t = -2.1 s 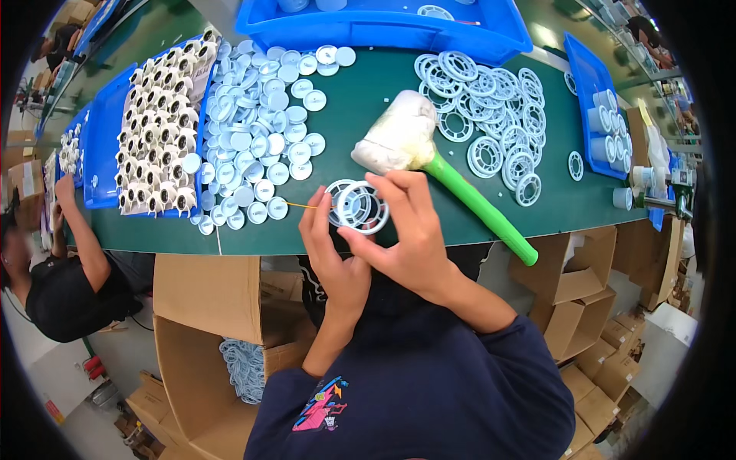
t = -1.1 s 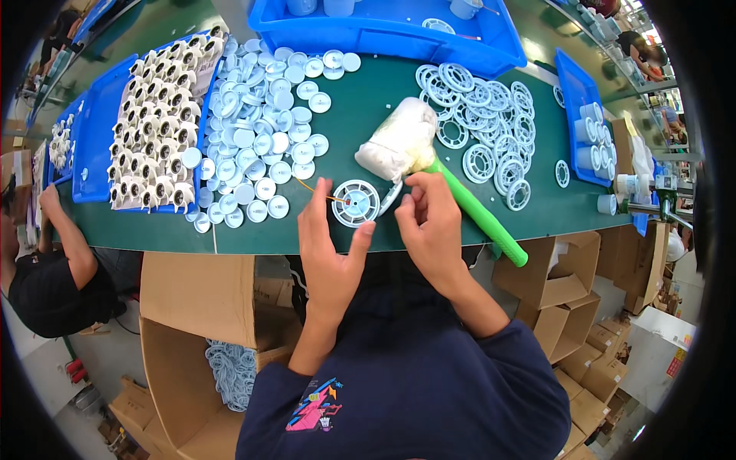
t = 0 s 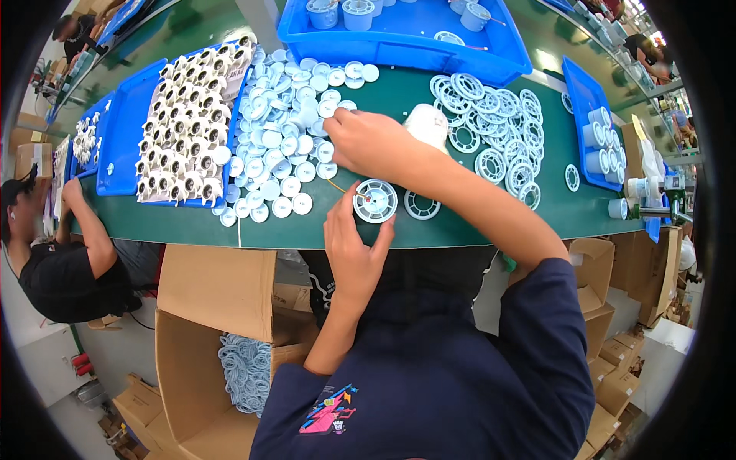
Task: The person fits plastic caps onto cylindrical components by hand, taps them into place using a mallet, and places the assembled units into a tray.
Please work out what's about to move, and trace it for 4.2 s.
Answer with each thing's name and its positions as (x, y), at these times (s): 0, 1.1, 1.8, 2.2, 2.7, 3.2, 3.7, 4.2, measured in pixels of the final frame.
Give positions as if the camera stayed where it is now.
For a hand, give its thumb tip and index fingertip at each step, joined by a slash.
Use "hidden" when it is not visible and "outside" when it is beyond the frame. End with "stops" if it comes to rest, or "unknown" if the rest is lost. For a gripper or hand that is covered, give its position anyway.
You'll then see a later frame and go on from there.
mallet with green handle and wrapped head: (430, 132) (430, 132) (430, 132) (430, 132) (430, 132) (444, 179) (489, 246) (424, 216)
light blue cylindrical component with wire: (375, 201) (373, 202) (374, 211) (385, 212) (384, 212) (386, 212) (389, 211) hidden
light blue slotted plastic ring: (422, 202) (425, 201) (375, 207) (385, 209) (384, 211) (386, 213) (389, 209) hidden
small round plastic cap: hidden (372, 202) (373, 209) (385, 210) (384, 211) (386, 210) (389, 211) hidden
left hand: (387, 221)/(355, 187) (383, 213)/(362, 187) (390, 231)/(347, 179) stops
right hand: (340, 147)/(334, 136) (425, 225)/(429, 210) (387, 236)/(370, 186) (400, 235)/(384, 188) (424, 210)/(426, 164) (453, 195)/(442, 165) (478, 258)/(475, 225) (421, 244)/(404, 188)

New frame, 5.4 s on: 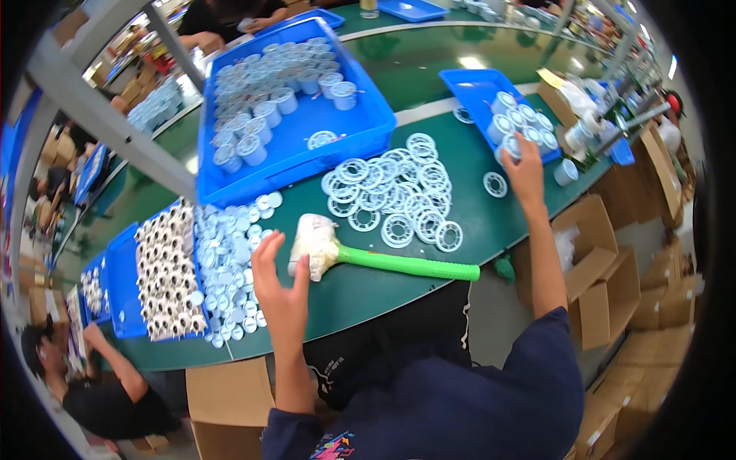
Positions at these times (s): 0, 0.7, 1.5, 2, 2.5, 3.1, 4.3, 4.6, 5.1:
mallet with green handle and wrapped head: (359, 256) (359, 256) (359, 256) (358, 258) (470, 170) (472, 184) stops
light blue cylindrical component with wire: hidden hidden hidden (210, 141) (299, 278) (276, 274) stops
light blue cylindrical component with wire: hidden hidden hidden (224, 112) (302, 250) stops
light blue cylindrical component with wire: hidden hidden hidden (243, 119) (333, 255) (333, 239) stops
light blue cylindrical component with wire: hidden hidden (257, 158) (233, 151) (324, 287) (329, 284) (350, 278) (349, 275) (348, 270)
left hand: (303, 259)/(280, 238) (243, 153)/(237, 141) (250, 158)/(255, 137) (213, 152)/(221, 121) (308, 286)/(316, 259) (308, 311)/(298, 303) (385, 290)/(331, 254) (377, 284)/(330, 250) (363, 287)/(334, 250)
right hand: (503, 150)/(515, 131) (495, 147)/(507, 129) (502, 146)/(516, 131) (400, 279)/(410, 263) (483, 229)/(490, 219) (407, 278)/(407, 263) (254, 323)/(244, 277) (242, 293)/(235, 263) (237, 267)/(229, 252)

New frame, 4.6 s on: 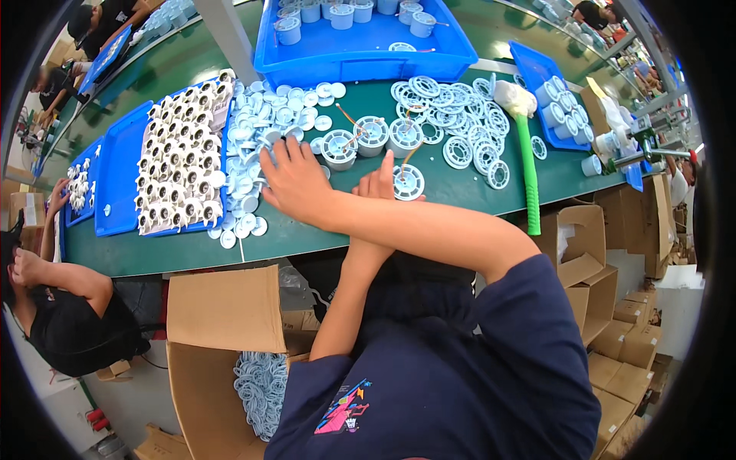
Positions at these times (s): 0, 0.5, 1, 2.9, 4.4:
light blue cylindrical component with wire: (338, 149) (338, 149) (338, 149) (344, 217) (352, 218)
light blue cylindrical component with wire: (370, 136) (370, 136) (370, 136) (370, 136) (353, 137)
handful of small round plastic caps: hidden hidden (394, 97) (445, 182) (440, 188)
left hand: (424, 203)/(389, 153) (411, 201)/(393, 155) (413, 208)/(403, 171) (328, 206)/(324, 204) (334, 130)/(331, 123)
right hand: (265, 189)/(267, 152) (265, 160)/(260, 141) (385, 67)/(363, 83) (448, 157)/(420, 161) (437, 164)/(419, 167)

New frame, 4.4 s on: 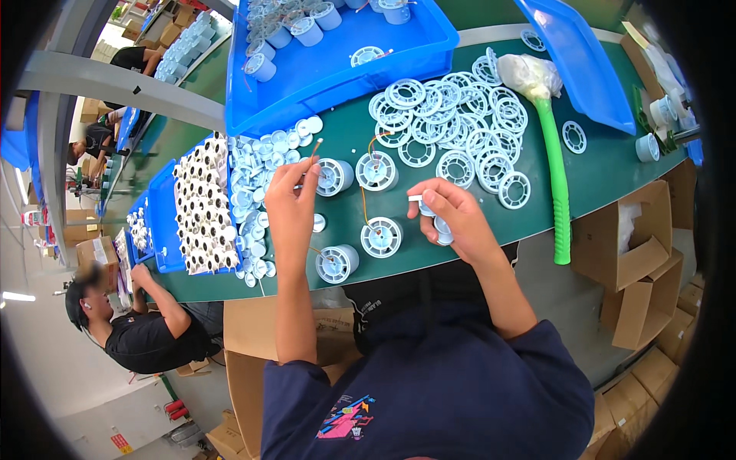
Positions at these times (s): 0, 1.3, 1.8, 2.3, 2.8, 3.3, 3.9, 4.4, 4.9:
light blue cylindrical component with wire: (337, 263) (337, 263) (337, 263) (337, 263) (337, 263) (337, 263) (337, 263) (347, 255) (345, 243)
light blue cylindrical component with wire: (377, 171) (378, 171) (377, 165) (379, 160) (375, 164) (375, 168) (356, 173) stops
handful of small round plastic caps: (435, 219) (435, 217) (433, 216) hidden hidden hidden (405, 224) (433, 209) (426, 184)
small round plastic cap: (416, 199) (417, 197) (408, 194) (374, 158) (368, 163) (362, 166) stops
left hand: (317, 170)/(315, 161) (363, 151)/(360, 147) (371, 146)/(372, 145) (385, 128)/(385, 129) (397, 132)/(397, 129) (393, 138)/(393, 136) (326, 240)/(311, 230) (367, 267)/(328, 248) (363, 259)/(326, 237)
right hand: (427, 192)/(410, 196) (427, 187)/(410, 196) (418, 185)/(412, 188) (375, 170)/(380, 154) (374, 174)/(379, 160) (377, 177)/(373, 162) (380, 241)/(382, 196) (400, 214)/(397, 188) (410, 148)/(390, 157)

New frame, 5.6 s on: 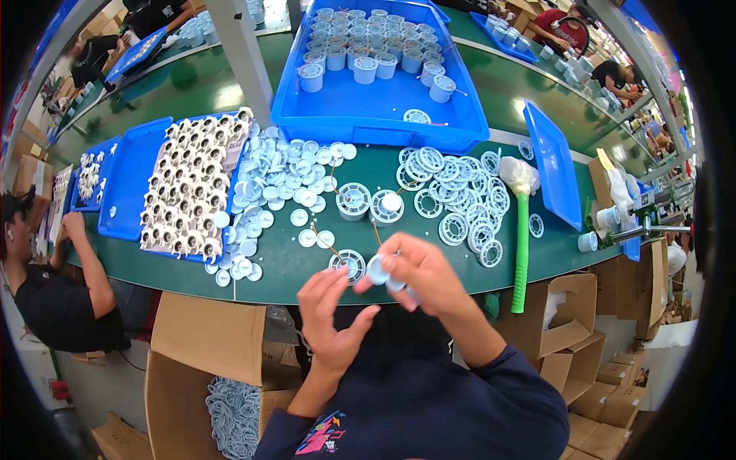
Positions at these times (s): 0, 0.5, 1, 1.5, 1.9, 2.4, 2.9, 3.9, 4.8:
light blue cylindrical component with wire: (347, 266) (347, 266) (347, 266) (347, 266) (347, 266) (347, 266) (353, 262) (357, 252) (357, 252)
handful of small round plastic caps: (389, 277) (393, 307) (421, 303) (419, 299) hidden hidden hidden hidden hidden
small round plastic cap: (377, 270) (337, 290) (338, 279) (339, 269) (339, 269) (339, 269) (347, 264) (355, 255) (355, 255)
small round plastic cap: hidden (387, 298) (421, 294) (410, 291) (352, 196) stops
light blue slotted plastic ring: hidden hidden hidden hidden hidden hidden hidden (459, 178) (401, 261)
left hand: (375, 302)/(343, 276) (348, 298)/(325, 276) (372, 299)/(363, 266) (399, 303)/(399, 274) (348, 208)/(342, 181) (332, 298)/(297, 271) (356, 286)/(333, 258) (376, 314)/(358, 289) (407, 279)/(378, 250)
right hand: (385, 255)/(379, 262) (390, 275)/(366, 293) (428, 263)/(390, 272) (441, 246)/(389, 255) (420, 255)/(418, 248) (425, 271)/(427, 260) (428, 265)/(431, 253) (440, 194)/(453, 185) (389, 277)/(409, 241)

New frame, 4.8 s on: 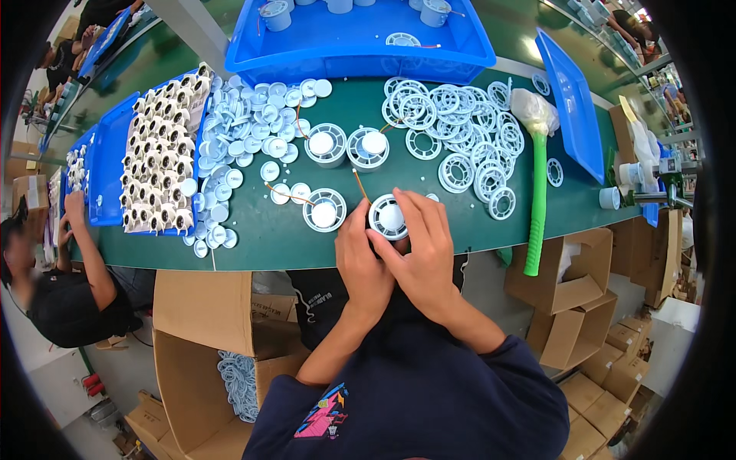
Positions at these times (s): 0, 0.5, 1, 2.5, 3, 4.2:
mallet with green handle and wrapped head: (541, 161) (541, 161) (541, 161) (487, 193) (453, 214) (536, 228)
light blue cylindrical component with wire: (389, 217) (389, 221) (393, 219) (402, 210) hidden (398, 208)
left hand: (402, 234)/(364, 203) (399, 236)/(368, 202) (410, 235)/(371, 202) (411, 228)/(381, 187) (408, 228)/(375, 184) (395, 230)/(365, 192)
right hand: (377, 234)/(398, 192) (382, 238)/(400, 196) (383, 236)/(401, 195) (486, 211)/(493, 182) (478, 211)/(469, 195) (529, 220)/(540, 221)

